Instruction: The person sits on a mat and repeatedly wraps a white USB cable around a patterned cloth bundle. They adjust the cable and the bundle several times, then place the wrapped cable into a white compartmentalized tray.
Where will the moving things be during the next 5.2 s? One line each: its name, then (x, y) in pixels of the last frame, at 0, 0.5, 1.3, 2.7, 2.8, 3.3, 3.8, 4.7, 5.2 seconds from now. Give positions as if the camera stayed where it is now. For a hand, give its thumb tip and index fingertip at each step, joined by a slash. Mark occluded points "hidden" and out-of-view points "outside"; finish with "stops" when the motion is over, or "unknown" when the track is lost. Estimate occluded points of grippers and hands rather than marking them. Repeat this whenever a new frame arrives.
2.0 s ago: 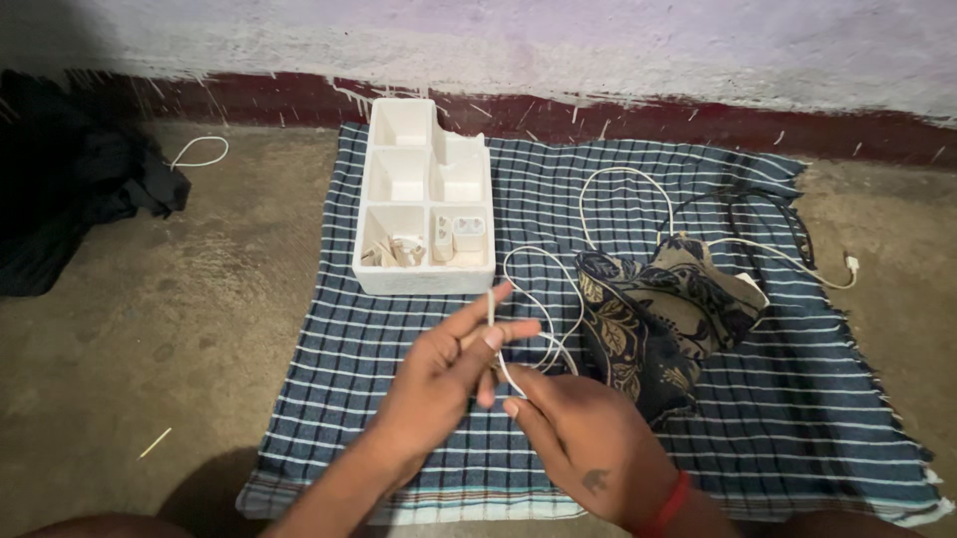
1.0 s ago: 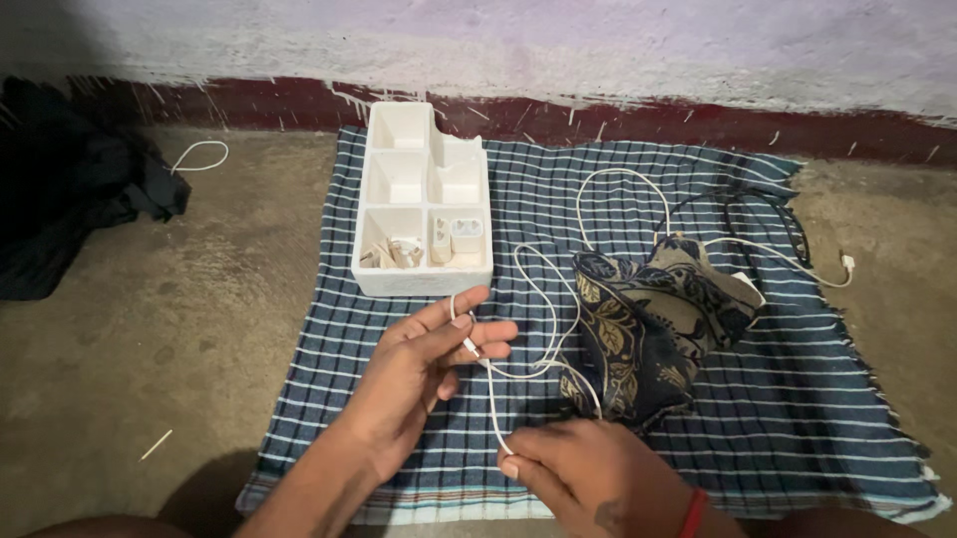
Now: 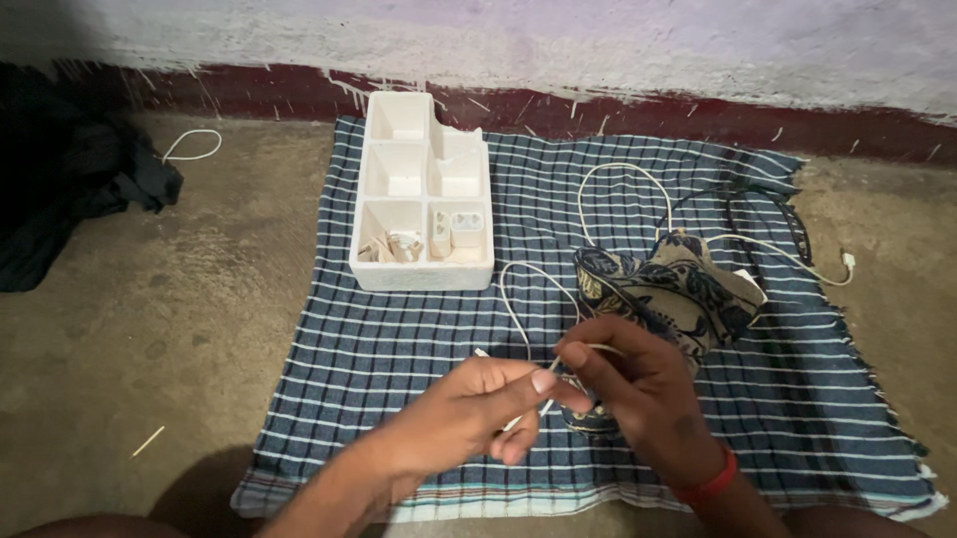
white USB cable: (550, 363) (551, 362) (534, 368) (500, 363) (500, 362) (551, 401) (489, 339) (550, 262) (548, 219)
left hand: (553, 372)/(583, 412) (549, 374)/(579, 411) (526, 347)/(535, 375) (495, 306)/(516, 285) (508, 315)/(520, 285) (550, 359)/(560, 409) (479, 291)/(522, 298) (335, 238)/(374, 229) (368, 254)/(402, 285)
right hand: (574, 351)/(565, 359) (577, 346)/(554, 351) (571, 374)/(558, 365) (510, 406)/(493, 373) (513, 407)/(501, 383) (589, 350)/(583, 345) (536, 370)/(515, 360) (665, 284)/(668, 245) (733, 175)/(751, 112)

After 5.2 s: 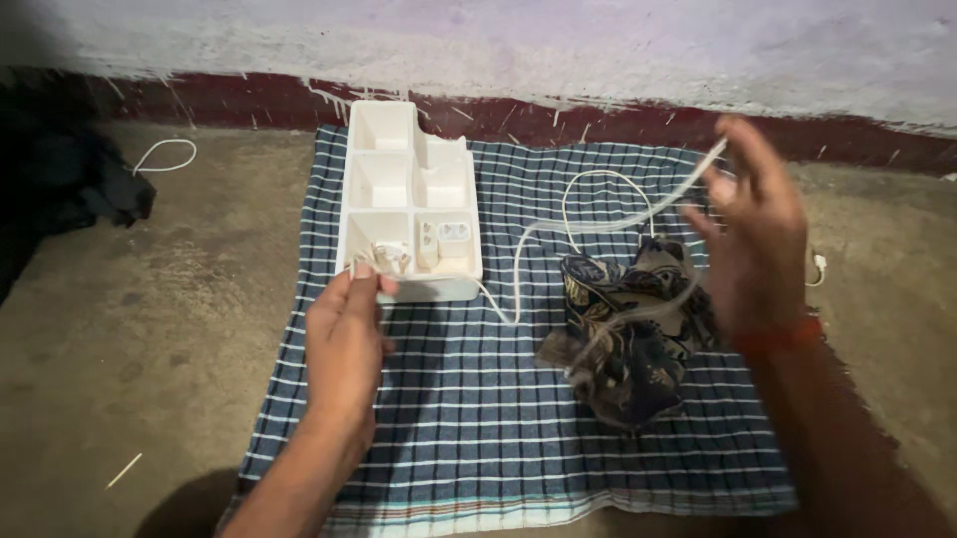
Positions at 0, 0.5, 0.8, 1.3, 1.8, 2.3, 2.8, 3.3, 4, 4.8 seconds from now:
white USB cable: (538, 227) (587, 233) (542, 253) (541, 260) (551, 262) (539, 265) (535, 259) (538, 257) (541, 247) (547, 247)
dark floral patterned cloth: (636, 332) (636, 332) (636, 332) (636, 332) (632, 321) (630, 324) (615, 324) (624, 314) (621, 246) (664, 262)
left hand: (358, 263)/(393, 293) (387, 285)/(415, 292) (405, 291)/(413, 268) (507, 329)/(526, 316) (468, 379)/(473, 345) (482, 374)/(465, 370) (524, 388)/(515, 399) (522, 370)/(518, 388) (520, 349)/(521, 359) (523, 361)/(524, 369)

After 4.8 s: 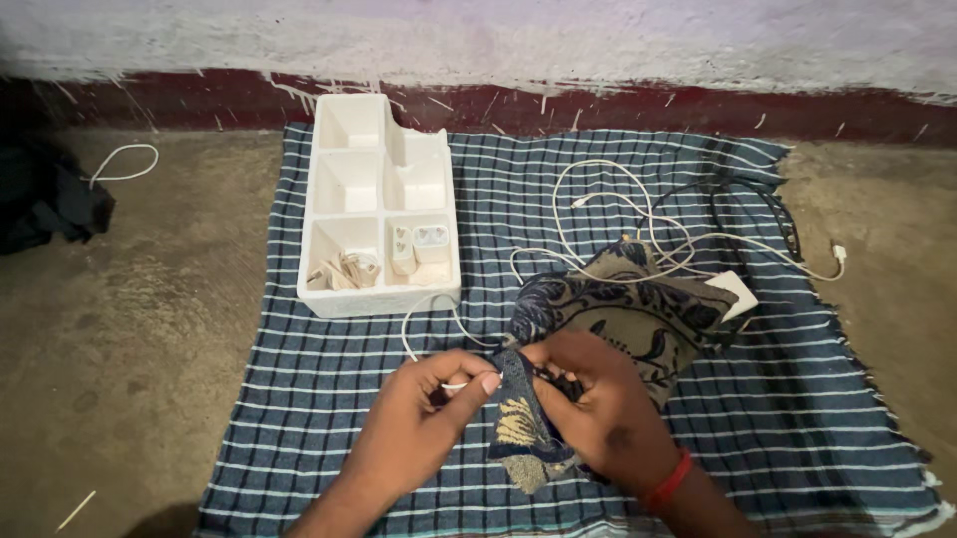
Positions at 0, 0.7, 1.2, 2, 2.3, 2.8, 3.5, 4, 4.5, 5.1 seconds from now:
white USB cable: (517, 257) (513, 256) (515, 255) (491, 342) (492, 336) (496, 328) (487, 340) (460, 351) (467, 307) (459, 282)
dark floral patterned cloth: (616, 326) (598, 330) (596, 335) (597, 335) (600, 329) (607, 325) (611, 331) (610, 331) (611, 322) (613, 330)
left hand: (496, 384)/(499, 391) (481, 384)/(478, 371) (489, 380)/(490, 364) (353, 295)/(355, 311) (357, 297)/(333, 285) (410, 306)/(418, 337) (438, 322)/(434, 372) (448, 361)/(385, 280) (384, 300)/(392, 320) (503, 383)/(487, 383)
right hand: (534, 384)/(528, 362) (544, 365)/(529, 359) (523, 376)/(515, 369) (532, 376)/(522, 371) (539, 376)/(532, 365) (549, 364)/(539, 358) (538, 371)/(535, 359) (544, 371)/(539, 354) (561, 356)/(557, 345) (541, 376)/(537, 360)

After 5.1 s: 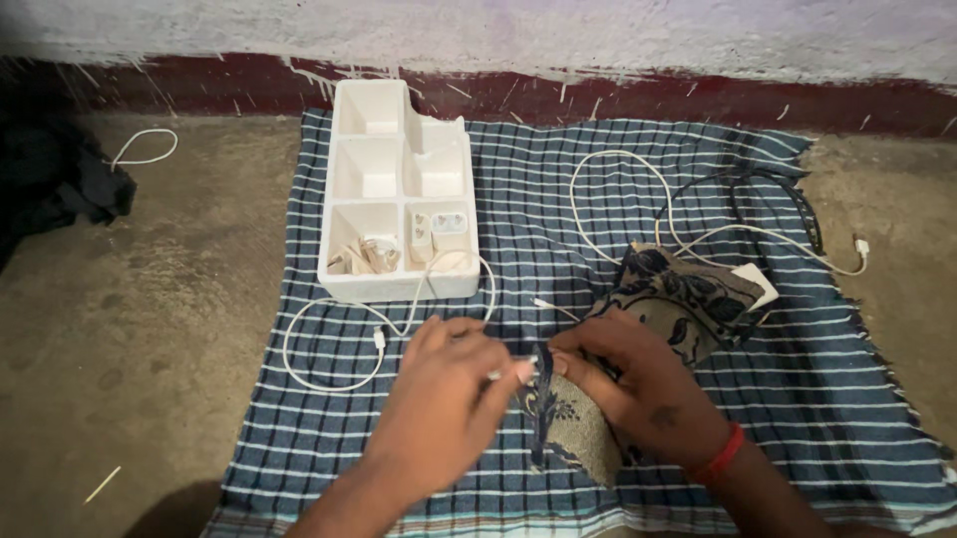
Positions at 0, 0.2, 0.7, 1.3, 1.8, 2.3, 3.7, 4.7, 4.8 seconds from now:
white USB cable: (481, 266) (474, 295) (475, 343) (472, 292) (485, 292) (479, 306) (467, 307) (475, 311) (499, 380)
dark floral patterned cloth: (643, 314) (646, 301) (646, 311) (647, 307) (619, 354) (612, 375) (623, 312) (637, 326) (641, 320)
left hand: (526, 367)/(508, 368) (426, 287)/(437, 328) (503, 349)/(463, 272) (517, 363)/(491, 395) (438, 287)/(444, 345) (519, 367)/(518, 401) (541, 388)/(535, 392) (506, 330)/(493, 384) (474, 306)/(472, 360)
right hand: (562, 363)/(558, 347) (578, 344)/(574, 330) (568, 363)/(557, 348) (565, 358)/(558, 344) (607, 317)/(598, 309) (570, 352)/(563, 337) (572, 333)/(554, 332) (545, 365)/(530, 370) (550, 360)/(533, 360)

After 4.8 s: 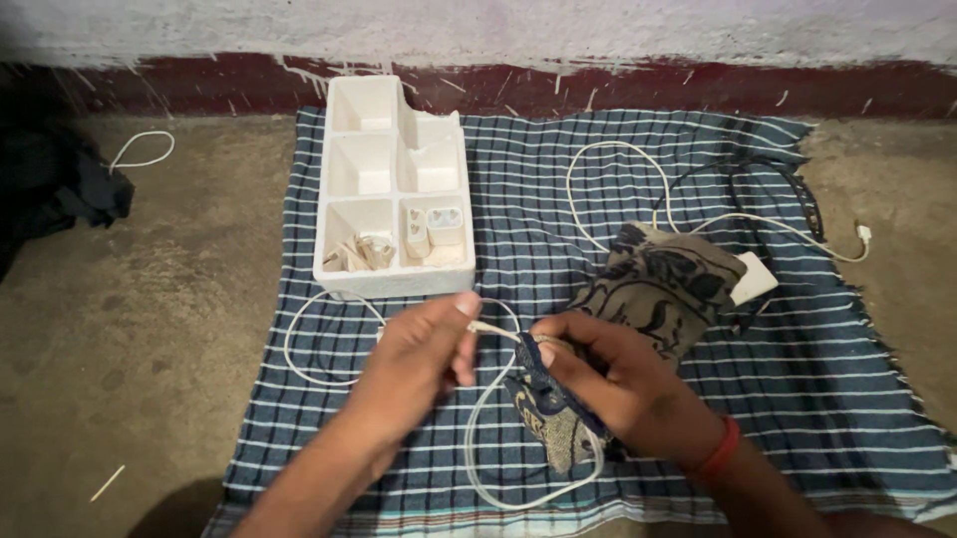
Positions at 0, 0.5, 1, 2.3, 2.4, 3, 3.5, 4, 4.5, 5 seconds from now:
white USB cable: (493, 374) (474, 299) (514, 355) (494, 359) (501, 354) (484, 303) (473, 368) (408, 283) (469, 305) (460, 315)
dark floral patterned cloth: (636, 311) (639, 303) (634, 306) (632, 372) (628, 380) (629, 383) (626, 324) (626, 384) (617, 386) (619, 392)
left hand: (467, 299)/(466, 354) (242, 248)/(263, 276) (450, 305)/(430, 275) (380, 245)/(406, 281) (440, 286)/(436, 278) (370, 254)/(368, 289) (520, 354)/(486, 393) (334, 239)/(351, 282) (502, 355)/(478, 289) (449, 296)/(448, 328)
right hand: (545, 352)/(529, 353) (575, 337)/(555, 348) (584, 340)/(570, 361) (592, 327)/(586, 352) (573, 337)/(569, 361) (580, 335)/(578, 362) (552, 359)/(545, 377) (577, 337)/(572, 362) (564, 352)/(559, 369) (568, 341)/(564, 367)

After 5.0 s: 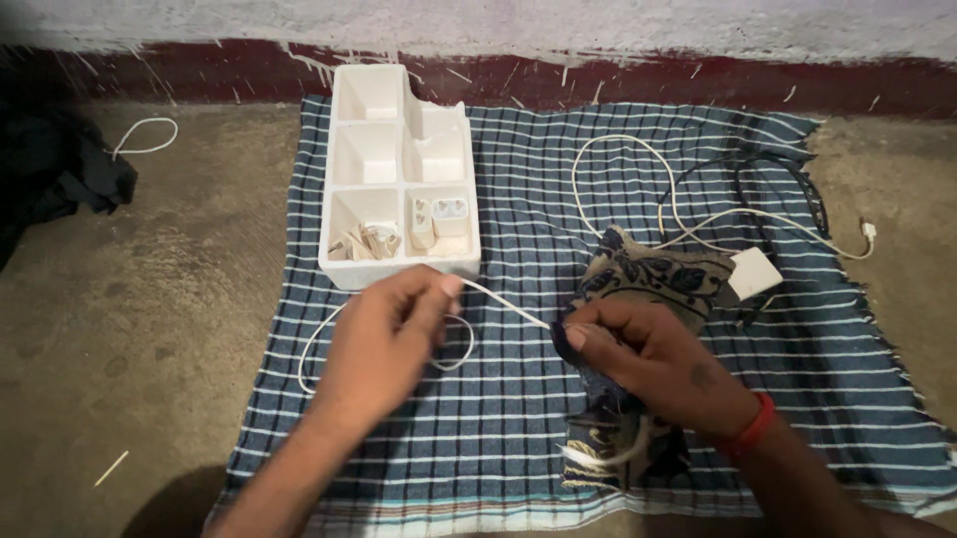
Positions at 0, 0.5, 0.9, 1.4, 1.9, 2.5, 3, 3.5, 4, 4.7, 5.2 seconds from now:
white USB cable: (467, 306) (476, 344) (477, 354) (465, 334) (455, 321) (449, 316) (398, 337) (434, 308) (469, 347) (455, 329) (435, 301)
dark floral patterned cloth: (625, 386) (625, 384) (626, 384) (630, 384) (623, 378) (623, 375) (631, 363) (623, 351) (624, 354) (625, 319) (612, 364)
left hand: (456, 288)/(453, 320) (524, 337)/(510, 314) (472, 303)/(474, 331) (422, 272)/(431, 308) (401, 262)/(407, 296) (394, 262)/(399, 293) (336, 232)/(355, 261) (463, 297)/(468, 319) (466, 292)/(480, 322) (486, 317)/(498, 325) (388, 256)/(404, 275)
right hand: (575, 334)/(570, 360) (572, 346)/(565, 362) (574, 343)/(570, 362) (570, 343)/(567, 362) (575, 342)/(572, 362) (586, 338)/(587, 359) (619, 329)/(609, 353) (621, 293)/(599, 310) (617, 296)/(592, 300) (556, 352)/(542, 343) (573, 333)/(556, 341)

